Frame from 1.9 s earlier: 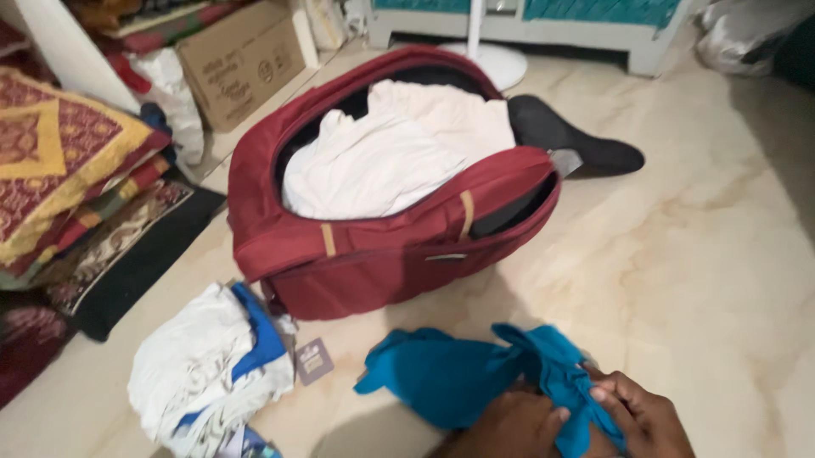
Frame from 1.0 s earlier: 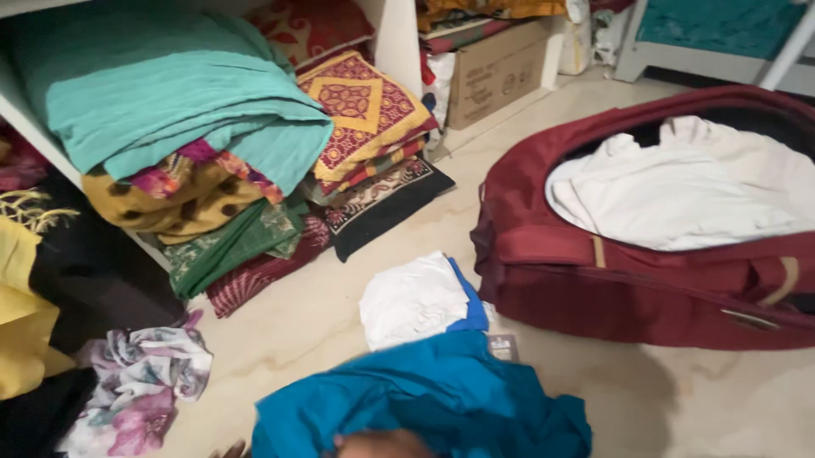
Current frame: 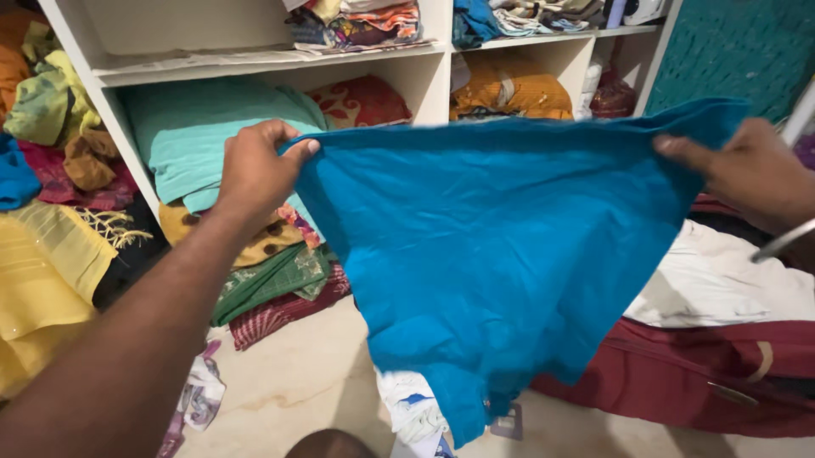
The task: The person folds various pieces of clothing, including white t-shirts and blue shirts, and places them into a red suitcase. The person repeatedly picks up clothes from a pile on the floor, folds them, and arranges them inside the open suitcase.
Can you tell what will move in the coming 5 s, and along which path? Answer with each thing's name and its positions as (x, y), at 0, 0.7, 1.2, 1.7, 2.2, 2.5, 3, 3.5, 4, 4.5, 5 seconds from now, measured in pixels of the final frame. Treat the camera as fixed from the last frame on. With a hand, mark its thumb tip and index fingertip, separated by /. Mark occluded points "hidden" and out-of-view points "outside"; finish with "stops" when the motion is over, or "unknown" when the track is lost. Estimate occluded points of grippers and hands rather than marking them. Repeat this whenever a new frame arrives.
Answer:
teal blue t-shirt: (490, 248) (499, 420) (468, 365) (452, 314) (477, 278) (518, 267) (525, 275) (521, 300) (517, 326) (495, 304) (494, 300)
left hand: (316, 148)/(304, 149) (327, 247)/(401, 255) (376, 304)/(390, 312) (346, 212)/(363, 209) (332, 207)/(326, 218) (333, 185)/(346, 176) (409, 198)/(392, 192) (410, 237)/(391, 227) (518, 226)/(513, 255) (512, 253)/(518, 257) (442, 240)/(459, 232)
right hand: (664, 161)/(680, 181) (590, 356)/(575, 340) (590, 296)/(580, 301) (595, 300)/(596, 280) (710, 200)/(663, 214) (740, 187)/(704, 195) (748, 202)/(735, 198) (673, 228)/(669, 224) (534, 265)/(541, 248) (541, 281)/(543, 227) (533, 279)/(556, 272)

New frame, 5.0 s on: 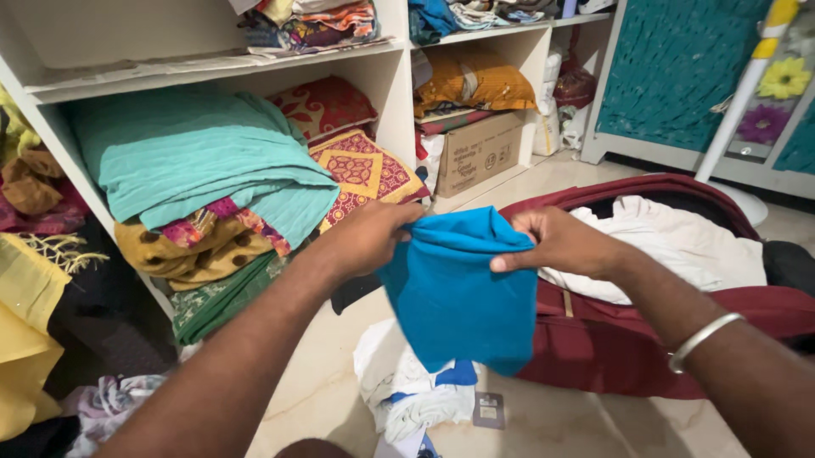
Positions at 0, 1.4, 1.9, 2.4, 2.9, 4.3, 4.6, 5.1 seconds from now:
teal blue t-shirt: (462, 290) (445, 290) (437, 381) (491, 339) (599, 262) (587, 249) (588, 251) (595, 254)
left hand: (405, 234)/(422, 225) (388, 233)/(374, 237) (346, 285)/(418, 297) (427, 298)/(404, 268) (553, 230)/(528, 236) (580, 259)/(551, 240) (575, 262)/(550, 242) (565, 271)/(548, 254)
right hand: (498, 265)/(520, 256) (513, 220)/(518, 228) (512, 292)/(468, 309) (532, 302)/(535, 242) (660, 208)/(673, 195) (591, 276)/(594, 238) (587, 268)/(608, 232) (582, 267)/(590, 239)

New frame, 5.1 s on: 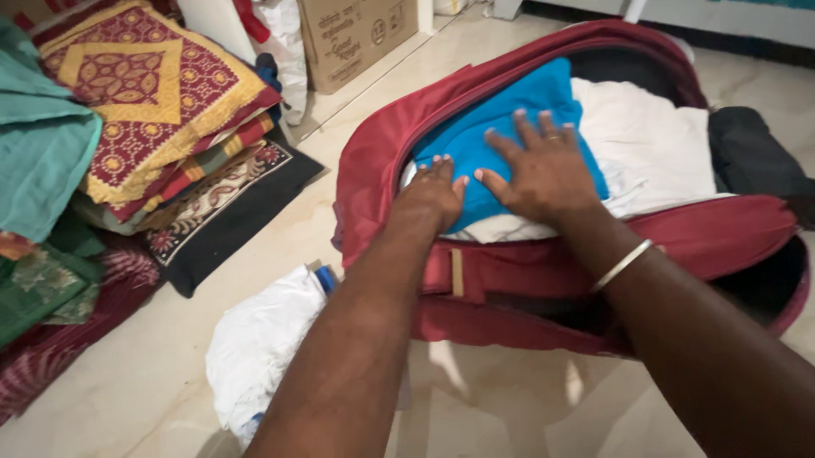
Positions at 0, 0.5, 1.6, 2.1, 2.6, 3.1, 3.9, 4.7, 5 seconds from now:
teal blue t-shirt: (503, 146) (515, 145) (485, 155) stops
white sleeveless undershirt: (259, 343) (259, 343) (206, 357) (206, 361) (212, 357) (146, 403) outside outside outside
left hand: (465, 178)/(445, 156) (457, 219)/(432, 217) (257, 369)/(250, 344) (255, 358)/(260, 357) (258, 371)/(260, 359) (180, 313)/(175, 303) outside unknown
right hand: (481, 175)/(492, 131) (470, 196)/(462, 158) (277, 351)/(277, 332) (278, 358)/(286, 350) (296, 339)/(298, 340) (245, 322)/(249, 302) (183, 96)/(241, 85) (240, 116)/(235, 62) outside

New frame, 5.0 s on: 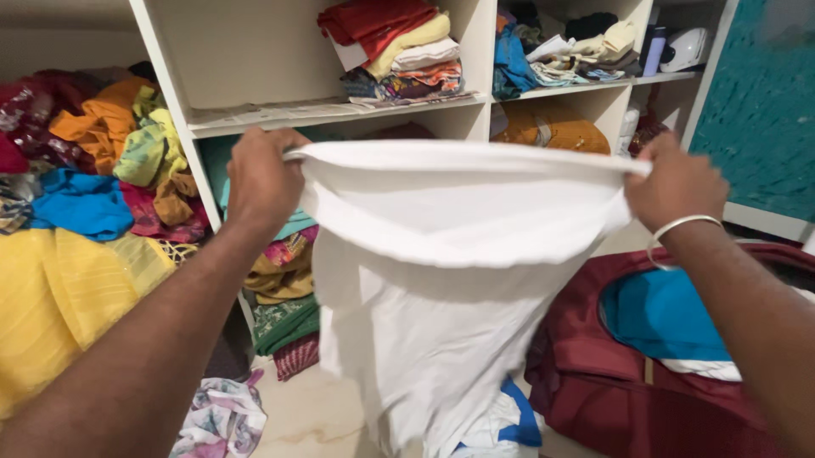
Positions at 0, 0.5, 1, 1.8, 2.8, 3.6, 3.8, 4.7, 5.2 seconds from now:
white sleeveless undershirt: (446, 280) (463, 260) (455, 244) (442, 201) (445, 223) (444, 403) (449, 355) (439, 328) (463, 296)
left hand: (293, 162)/(305, 144) (286, 172)/(294, 162) (274, 110)/(285, 79) (308, 207)/(308, 201) (301, 179)/(318, 170) (319, 381)/(325, 390) (351, 322)/(342, 295) (363, 344)/(358, 332) (352, 273)/(397, 284)
right hand: (623, 188)/(631, 173) (628, 143)/(619, 135) (638, 146)/(625, 143) (624, 198)/(616, 199) (611, 152)/(601, 143) (602, 339)/(605, 353) (537, 283)/(550, 273) (518, 306)/(523, 301) (567, 247)/(564, 243)

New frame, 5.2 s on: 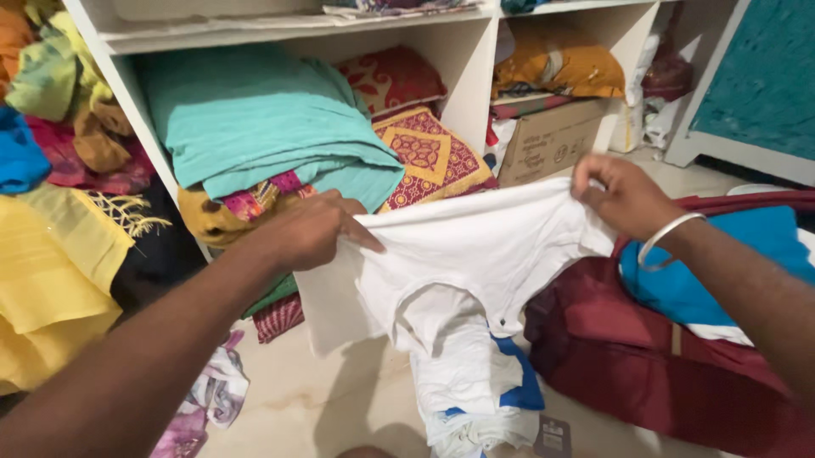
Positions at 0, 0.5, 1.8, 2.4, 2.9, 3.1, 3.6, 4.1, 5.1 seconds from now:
white sleeveless undershirt: (458, 261) (486, 294) (501, 334) (508, 406) (607, 350) (713, 343) outside (806, 316) outside
left hand: (322, 236)/(378, 248) (425, 250)/(434, 231) (445, 253)/(454, 228) (473, 361)/(494, 366) (568, 284)/(532, 229) (675, 273)/(664, 236) outside outside/(807, 276) outside/(809, 278)
right hand: (582, 199)/(579, 195) (575, 264)/(528, 236) (578, 293)/(584, 274) (575, 393)/(546, 369) (692, 310)/(685, 267) outside outside (813, 306)/(797, 287) (794, 329)/(809, 290)

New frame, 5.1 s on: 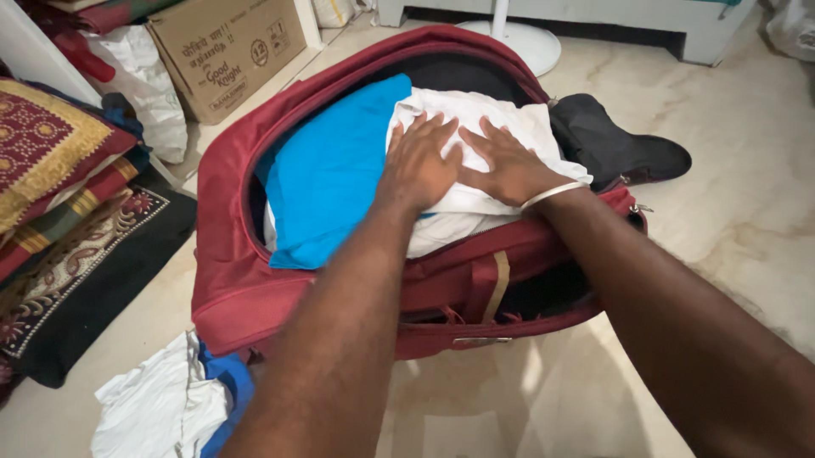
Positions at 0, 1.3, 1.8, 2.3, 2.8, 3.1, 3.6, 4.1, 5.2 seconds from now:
white cotton garment: (153, 405) (153, 405) (153, 405) (153, 405) (153, 413) (141, 427) outside outside (5, 443)
left hand: (460, 148)/(455, 119) (363, 198)/(328, 169) (309, 267)/(325, 241) (124, 431)/(120, 391) (143, 457)/(164, 439) outside/(154, 437) outside/(17, 457) outside outside
right hand: (457, 179)/(464, 130) (434, 165)/(460, 135) (379, 240)/(375, 180) (262, 313)/(251, 273) outside outside/(184, 457) outside/(72, 448) outside (123, 213)/(123, 164)

